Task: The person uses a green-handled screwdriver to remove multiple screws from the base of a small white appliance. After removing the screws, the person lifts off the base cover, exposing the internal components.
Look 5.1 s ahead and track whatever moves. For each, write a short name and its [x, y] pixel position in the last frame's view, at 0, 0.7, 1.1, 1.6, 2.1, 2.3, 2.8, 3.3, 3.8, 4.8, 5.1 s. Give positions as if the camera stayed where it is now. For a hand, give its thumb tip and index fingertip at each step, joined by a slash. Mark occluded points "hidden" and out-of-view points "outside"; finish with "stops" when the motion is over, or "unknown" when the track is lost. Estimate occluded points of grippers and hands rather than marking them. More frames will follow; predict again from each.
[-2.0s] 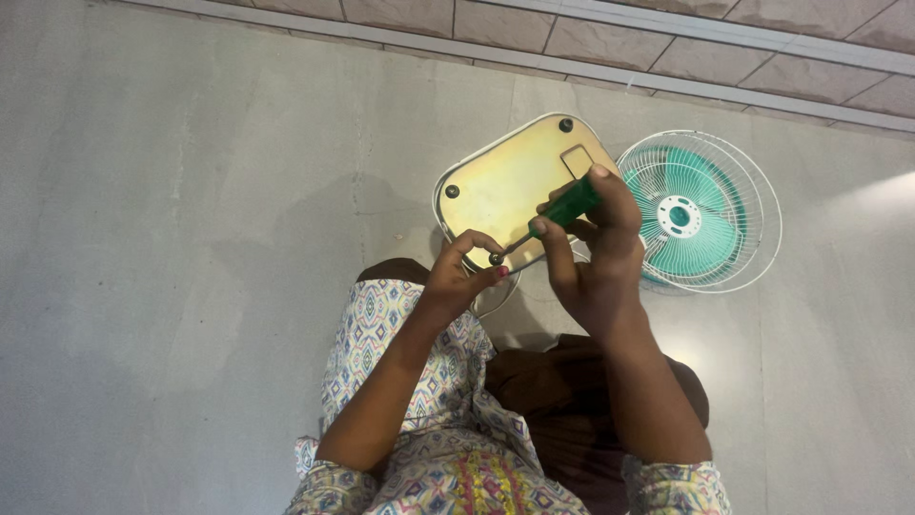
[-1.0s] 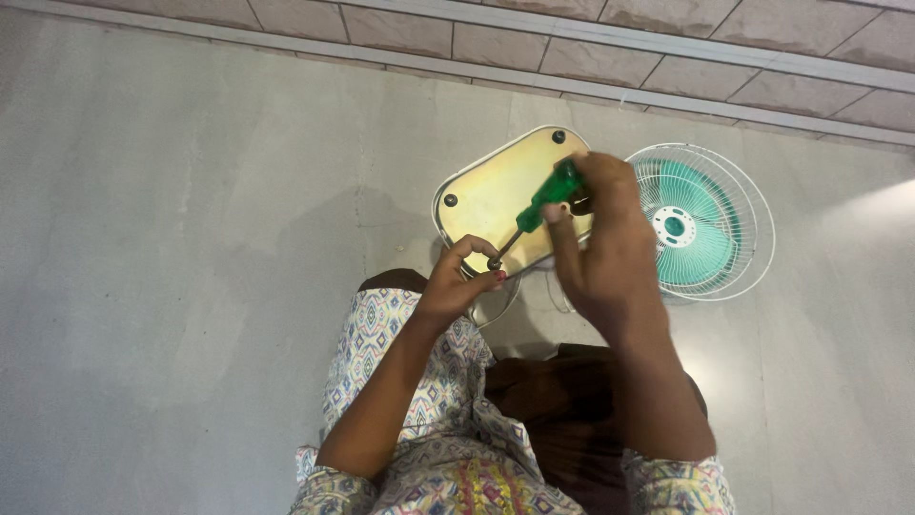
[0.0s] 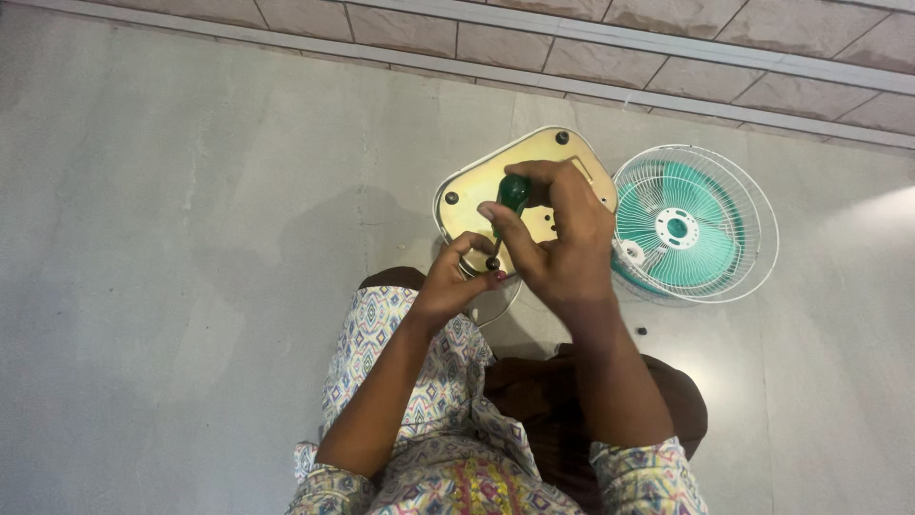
green-handled screwdriver: [510, 196] [515, 186] [546, 191] [555, 205] [678, 244] [642, 240] [592, 268] [591, 262] [589, 260] [604, 271] [551, 265]
left hand: [501, 277]/[496, 252] [495, 278]/[486, 242] [492, 273]/[479, 244] [491, 274]/[477, 240] [494, 265]/[482, 249] [489, 258]/[483, 249] [483, 268]/[487, 260] [493, 270]/[478, 260] [487, 269]/[483, 261] [492, 285]/[482, 263] [491, 291]/[480, 268]
right hand: [489, 209]/[518, 179] [479, 177]/[495, 181] [522, 157]/[533, 175] [527, 180]/[535, 194] [658, 215]/[672, 218] [628, 211]/[636, 210] [603, 211]/[587, 204] [606, 208]/[586, 213] [608, 207]/[591, 217] [674, 254]/[635, 261] [580, 244]/[566, 257]

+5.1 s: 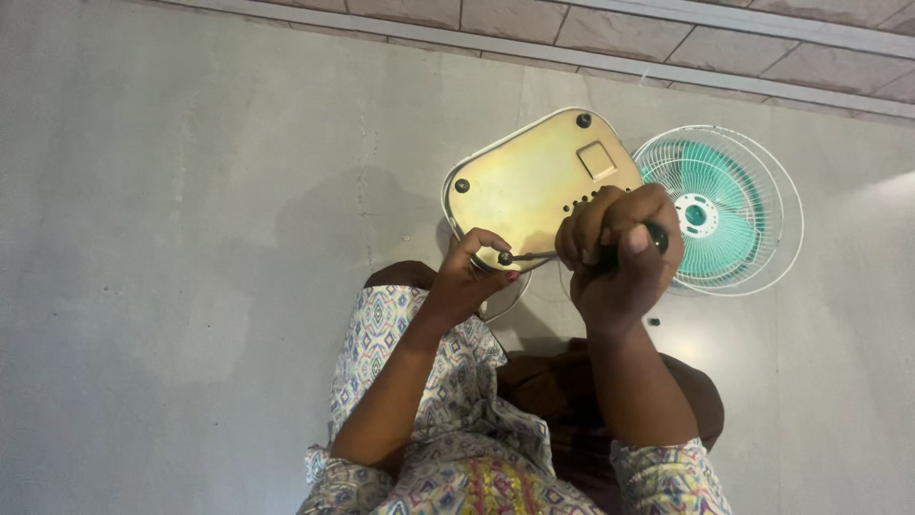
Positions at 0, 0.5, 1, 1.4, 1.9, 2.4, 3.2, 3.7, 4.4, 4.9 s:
green-handled screwdriver: [603, 250] [597, 235] [594, 231] [591, 231] [582, 227] [576, 207] [576, 172] [573, 195] [541, 204] [575, 195]
left hand: [515, 276]/[504, 252] [521, 275]/[510, 250] [521, 275]/[510, 251] [519, 275]/[509, 253] [517, 276]/[505, 252] [505, 268]/[493, 244] [508, 261]/[496, 235] [519, 257]/[506, 235] stops
right hand: [642, 228]/[617, 241] [620, 211]/[604, 219] [619, 197]/[603, 213] [611, 201]/[600, 215] [585, 240]/[568, 215] [563, 196]/[566, 184] [564, 149]/[561, 156] [615, 180]/[568, 187] [546, 178]/[551, 169] [517, 161]/[582, 171]

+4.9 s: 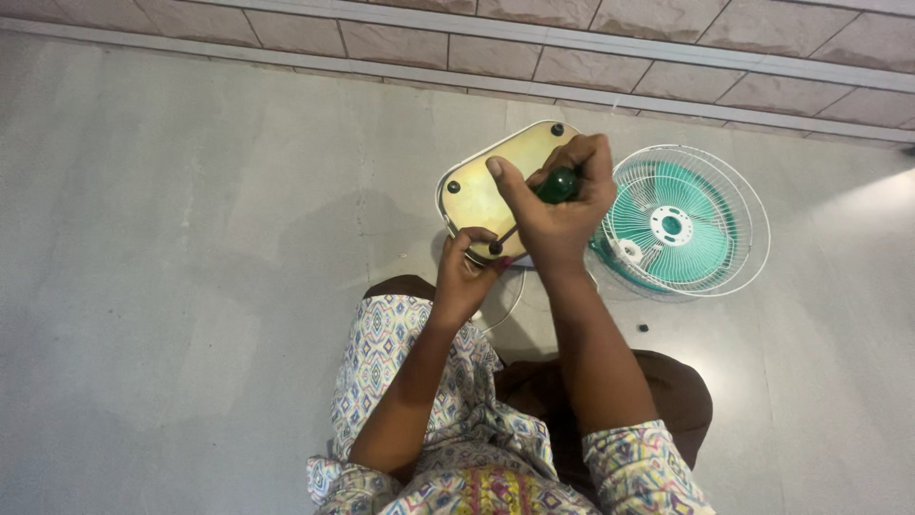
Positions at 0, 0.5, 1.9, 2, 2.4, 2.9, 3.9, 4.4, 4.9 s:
green-handled screwdriver: [550, 190] [680, 225] [614, 269] [614, 271] [610, 271] [613, 270] [613, 268] [610, 270] [605, 271]
left hand: [508, 262]/[494, 240] [493, 254]/[491, 246] [479, 245]/[475, 237] [476, 245]/[471, 242] [475, 243]/[466, 238] [470, 241]/[474, 235] [487, 257]/[489, 250] [489, 259]/[479, 256] [512, 276]/[439, 183]
right hand: [497, 162]/[555, 169] [669, 188]/[674, 204] [607, 224]/[605, 196] [603, 230]/[600, 196] [604, 228]/[600, 199] [612, 220]/[608, 195] [618, 217]/[606, 196] stops

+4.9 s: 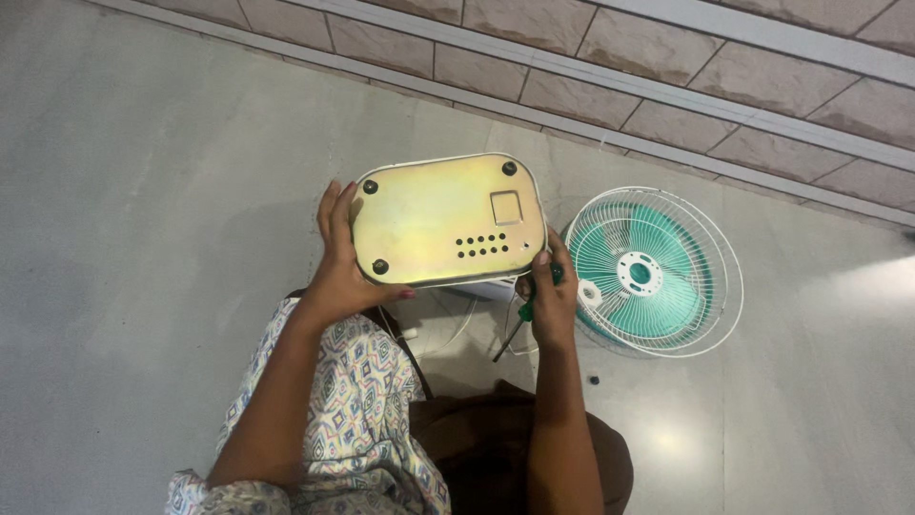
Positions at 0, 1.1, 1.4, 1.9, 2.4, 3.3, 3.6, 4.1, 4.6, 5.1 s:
green-handled screwdriver: [528, 308] [525, 307] [523, 309] [531, 288] [531, 288] [533, 285] [533, 288] [533, 291] [629, 360] [595, 398]
white fan body with brass-coloured base plate: [448, 220] [442, 226] [441, 226] [442, 225] [443, 227] [440, 229] [438, 229] [438, 228] [430, 224] [430, 231]
black rubber foot with screw: [593, 379] [593, 379] [593, 379] [593, 379] [593, 379] [593, 379] [593, 379] [593, 379] [593, 379] [588, 345]
left hand: [416, 296]/[348, 183] [421, 292]/[382, 200] [426, 293]/[382, 197] [430, 293]/[381, 201] [445, 309]/[422, 193] [546, 241]/[526, 221] [559, 226]/[529, 222] [559, 212]/[537, 215] [553, 206]/[524, 210] [552, 209]/[530, 211]
right hand: [540, 251]/[538, 227] [534, 261]/[527, 246] [530, 260]/[527, 245] [515, 257]/[532, 234] [519, 255]/[533, 236] [518, 259]/[530, 239] [517, 261]/[531, 237] [520, 262]/[535, 236] [605, 361]/[615, 355] [588, 383]/[590, 378]

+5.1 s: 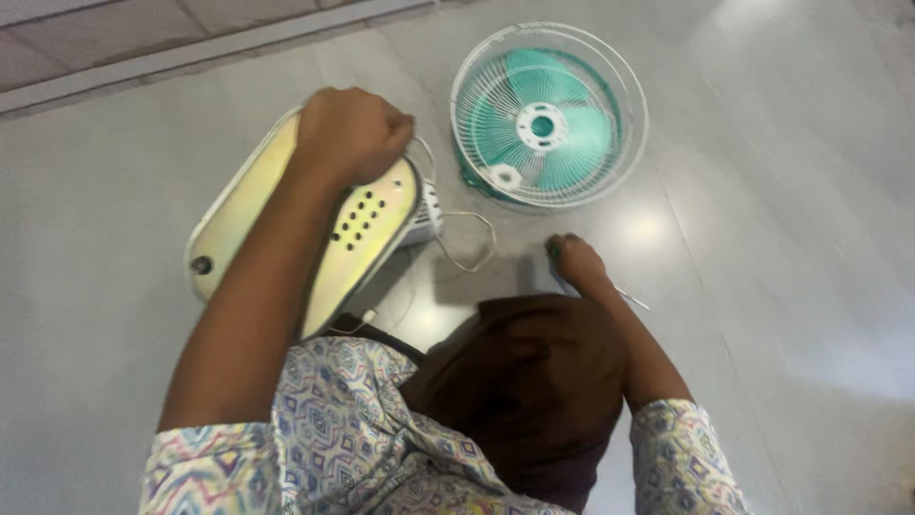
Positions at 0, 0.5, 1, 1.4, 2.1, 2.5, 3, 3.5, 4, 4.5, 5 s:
green-handled screwdriver: [560, 257] [533, 194] [419, 182] [421, 182] [426, 183] [511, 161] [461, 153] [447, 154] [444, 155] [401, 170] [420, 156]
black rubber foot with screw: [523, 222] [496, 194] [401, 180] [405, 174] [409, 173] [406, 176] stops
left hand: [407, 124]/[389, 139] [411, 125]/[395, 144] [407, 128]/[385, 150] stops
right hand: [548, 250]/[548, 244] [502, 205]/[499, 197] [412, 182]/[383, 163] [423, 181]/[390, 169] [390, 192]/[390, 162] [504, 146]/[535, 101] [501, 160]/[517, 112] [469, 154]/[510, 119] [457, 145]/[508, 124] [384, 187]/[426, 135] [459, 163]/[414, 104]

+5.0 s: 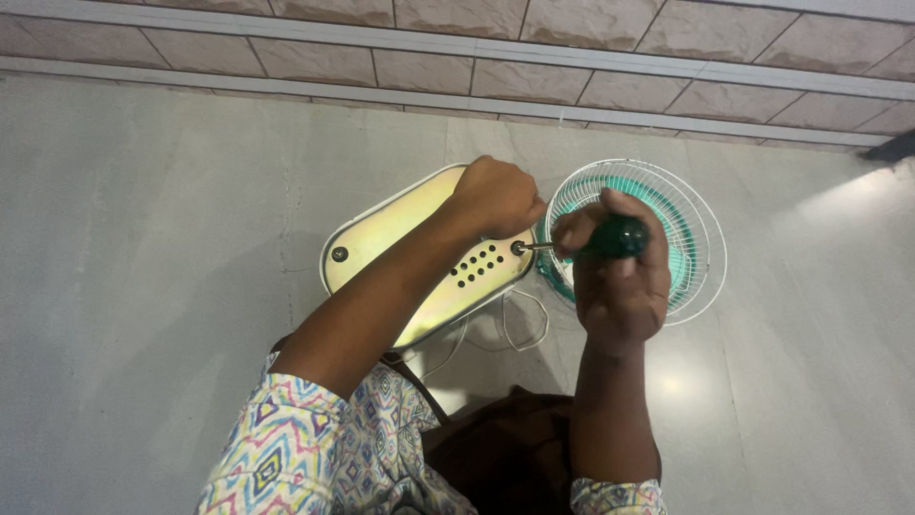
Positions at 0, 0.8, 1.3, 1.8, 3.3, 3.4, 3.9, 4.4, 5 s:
green-handled screwdriver: [593, 240] [611, 265] [619, 260] [621, 265] [562, 245] [561, 252] [589, 267] [592, 255] [600, 272]
left hand: [534, 207]/[509, 218] [538, 206]/[511, 218] [537, 207]/[511, 217] [535, 206]/[508, 218] [520, 252]/[508, 245] [525, 239]/[512, 237] [539, 222]/[517, 228] [538, 218]/[510, 233] [534, 220]/[505, 232]
right hand: [624, 258]/[606, 202] [675, 298]/[617, 247] [683, 281]/[635, 254] [681, 293]/[630, 261] [621, 260]/[556, 227] [592, 266]/[550, 236] [664, 233]/[574, 250] [650, 272]/[608, 246] [692, 310]/[620, 263]

